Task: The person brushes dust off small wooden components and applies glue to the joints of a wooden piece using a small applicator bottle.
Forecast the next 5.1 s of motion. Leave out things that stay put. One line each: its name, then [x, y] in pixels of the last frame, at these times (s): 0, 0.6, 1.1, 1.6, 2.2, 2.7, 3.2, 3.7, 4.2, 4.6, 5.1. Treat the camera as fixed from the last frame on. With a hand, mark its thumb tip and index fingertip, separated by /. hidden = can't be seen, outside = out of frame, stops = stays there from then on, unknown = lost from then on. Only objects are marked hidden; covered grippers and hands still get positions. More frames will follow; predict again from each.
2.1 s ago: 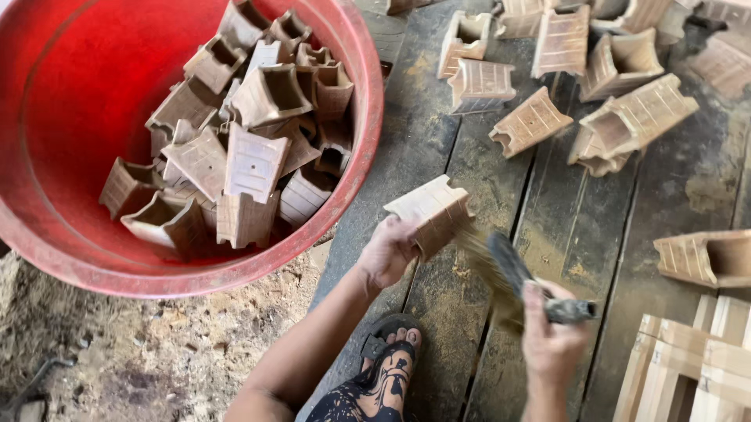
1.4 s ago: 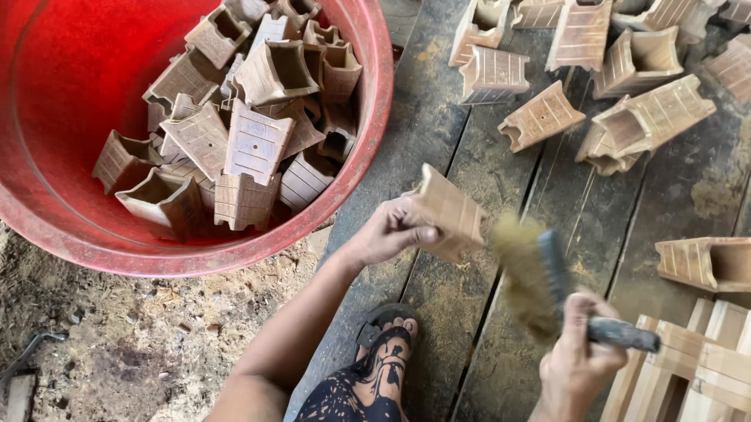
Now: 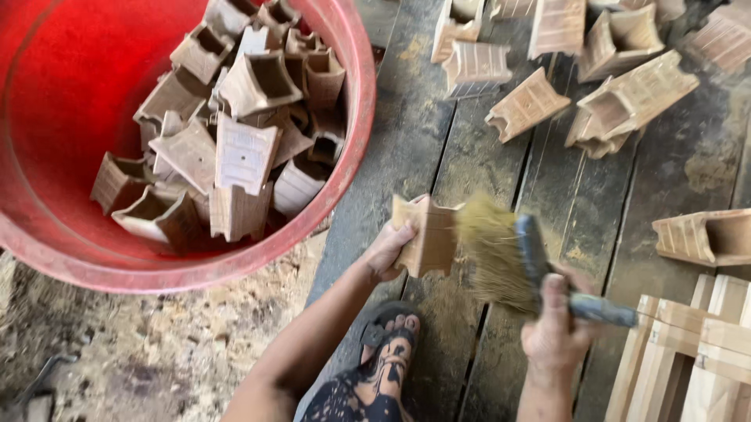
dark-handled bristle brush: [528, 264] [512, 272] [544, 278] [538, 287] [537, 267] [493, 269] [527, 258] [500, 268] [505, 264] [527, 263] [556, 261]
left hand: [409, 226]/[429, 198] [421, 235]/[437, 208] [410, 234]/[433, 218] [394, 214]/[418, 199] [400, 216]/[424, 201] [414, 215]/[424, 194] [399, 208]/[420, 208] [418, 210]/[439, 211] [407, 218]/[438, 219] [403, 208]/[430, 209] [413, 215]/[430, 205]
right hand: [539, 277]/[537, 264] [540, 283]/[548, 270] [576, 284]/[574, 290] [552, 287]/[553, 287] [555, 281]/[553, 278] [503, 290]/[510, 276] [543, 271]/[540, 271] [513, 287]/[517, 273] [531, 282]/[531, 271] [544, 277]/[548, 269] [574, 296]/[576, 287]

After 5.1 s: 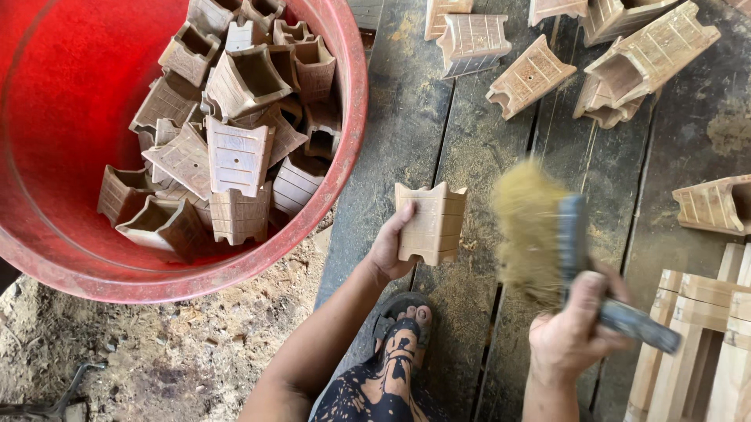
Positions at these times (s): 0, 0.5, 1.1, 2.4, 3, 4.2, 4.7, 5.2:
hollow tapered wooden piece: [429, 223] [422, 219] [417, 201] [440, 215] [439, 211] [435, 211] [411, 200] [400, 193]
dark-handled bristle brush: [563, 246] [522, 241] [496, 258] [636, 253] [614, 258] [509, 246] [537, 260] [535, 250]
left hand: [412, 208]/[429, 195] [398, 200]/[428, 205] [404, 198]/[427, 195] [442, 240]/[419, 187] [453, 237]/[411, 189] [437, 253]/[421, 187] [435, 216]/[375, 196] [422, 211]/[363, 193]
right hand: [584, 282]/[586, 272] [544, 257]/[544, 249] [530, 279]/[529, 266] [674, 284]/[662, 295] [655, 269]/[650, 274] [535, 258]/[542, 252] [570, 268]/[573, 269] [564, 271]/[564, 268]

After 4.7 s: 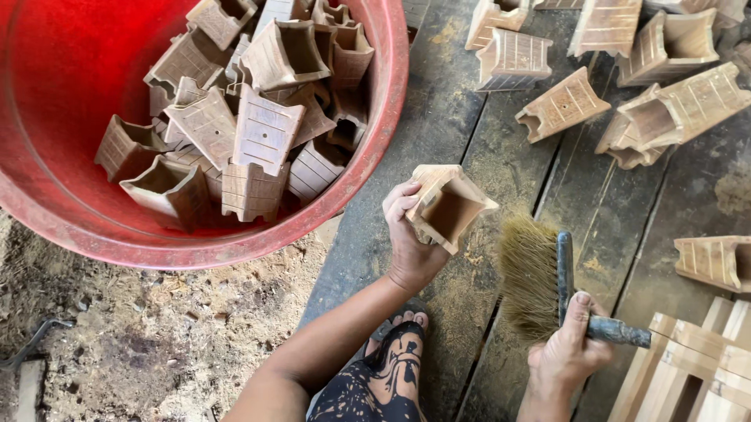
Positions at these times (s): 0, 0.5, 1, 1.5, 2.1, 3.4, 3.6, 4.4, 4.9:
hollow tapered wooden piece: [449, 206] [443, 199] [444, 220] [459, 226] [435, 224] [438, 202] [417, 200] [468, 235] [470, 242]
dark-handled bristle brush: [556, 285] [570, 277] [538, 258] [533, 265] [548, 258] [466, 261] [561, 274] [452, 329] [452, 329]
left hand: [469, 227]/[415, 197] [457, 220]/[404, 191] [419, 213]/[454, 201] [430, 204]/[448, 202] [418, 206]/[443, 205] [414, 185]/[452, 192] [392, 181]/[431, 182] [475, 260]/[433, 219] [477, 264]/[435, 216]
right hand: [584, 297]/[585, 299] [589, 301]/[586, 298] [566, 276]/[562, 271] [554, 284]/[559, 276] [569, 272]/[569, 274] [514, 292]/[510, 268] [566, 293]/[579, 288] [508, 295]/[507, 278] [493, 266]/[515, 246]

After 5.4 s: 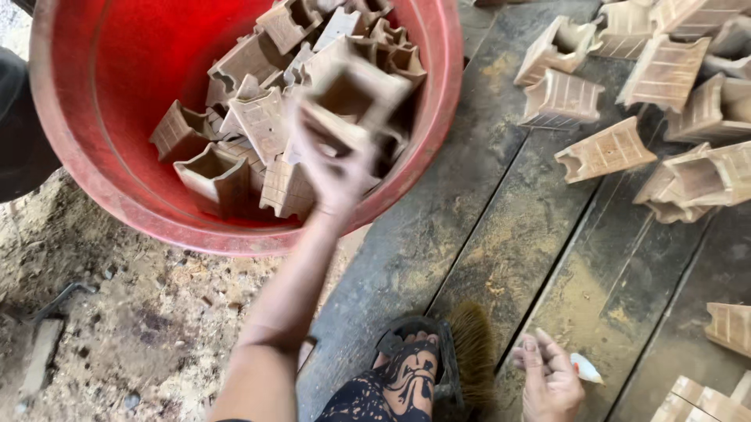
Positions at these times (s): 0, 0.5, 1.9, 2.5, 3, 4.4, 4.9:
hollow tapered wooden piece: [352, 96] [283, 43] stops
dark-handled bristle brush: [465, 361] [465, 361] [465, 361] [465, 361] [465, 361] [552, 306] [580, 317]
hollow tapered wooden piece: [604, 150] [604, 150] [563, 203] [505, 299] [503, 257] [471, 242] [484, 241]
left hand: [372, 118]/[311, 91] [332, 79]/[248, 40] [454, 220]/[455, 207] [483, 242]/[513, 247] [440, 227]/[481, 233] [444, 228]/[459, 230] [435, 219]/[457, 221]
right hand: [531, 340]/[539, 330] [566, 299]/[579, 286] [591, 228]/[603, 215] [546, 325]/[544, 316] [458, 412]/[440, 357] [559, 321]/[570, 310] [597, 351]/[609, 341]

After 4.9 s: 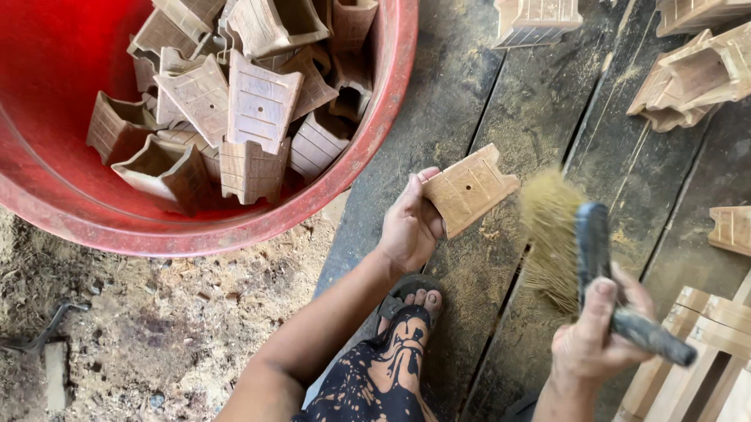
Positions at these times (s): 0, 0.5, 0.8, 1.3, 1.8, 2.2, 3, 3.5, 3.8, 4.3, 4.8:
dark-handled bristle brush: [581, 256] [515, 235] [491, 250] [546, 268] [610, 274] [543, 240] [560, 246] [552, 252] [556, 254] [583, 262] [555, 260]
hollow tapered wooden piece: [469, 190] [465, 201] [460, 197] [440, 186] [471, 201] [504, 246] [440, 210] [435, 210] [439, 211] [447, 207] [433, 200]
left hand: [413, 176]/[437, 173] [423, 192]/[435, 189] [417, 189]/[430, 188] [404, 181]/[418, 178] [449, 228]/[444, 174] [467, 241]/[475, 190] [423, 193]/[437, 179] [420, 204]/[430, 168] [424, 204]/[434, 164] [416, 196]/[449, 192] [410, 189]/[438, 180]
right hand: [601, 291]/[613, 277] [555, 275]/[564, 250] [539, 286]/[546, 262] [550, 289]/[564, 272] [632, 297]/[636, 287] [556, 229]/[558, 220] [572, 248]/[580, 242] [573, 261]/[577, 250] [582, 266]/[584, 260] [606, 290]/[606, 281] [569, 270]/[575, 260]

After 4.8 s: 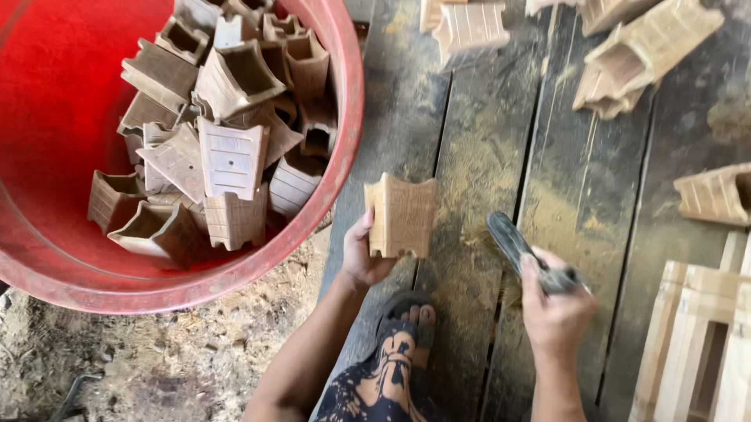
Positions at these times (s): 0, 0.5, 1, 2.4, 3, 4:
dark-handled bristle brush: [519, 252] [516, 253] [484, 253] [508, 240] [598, 244] [587, 224]
hollow tapered wooden piece: [400, 216] [408, 218] [418, 228] [414, 208] [407, 210] [426, 233]
left hand: [375, 209]/[404, 197] [384, 216]/[408, 204] [392, 217]/[421, 210] [391, 205]/[423, 196] [422, 236]/[410, 186] [437, 259]/[409, 202]
right hand: [531, 259]/[536, 249] [541, 275]/[544, 259] [543, 264]/[533, 250] [523, 273]/[524, 255] [620, 244]/[624, 244] [624, 240]/[625, 242]

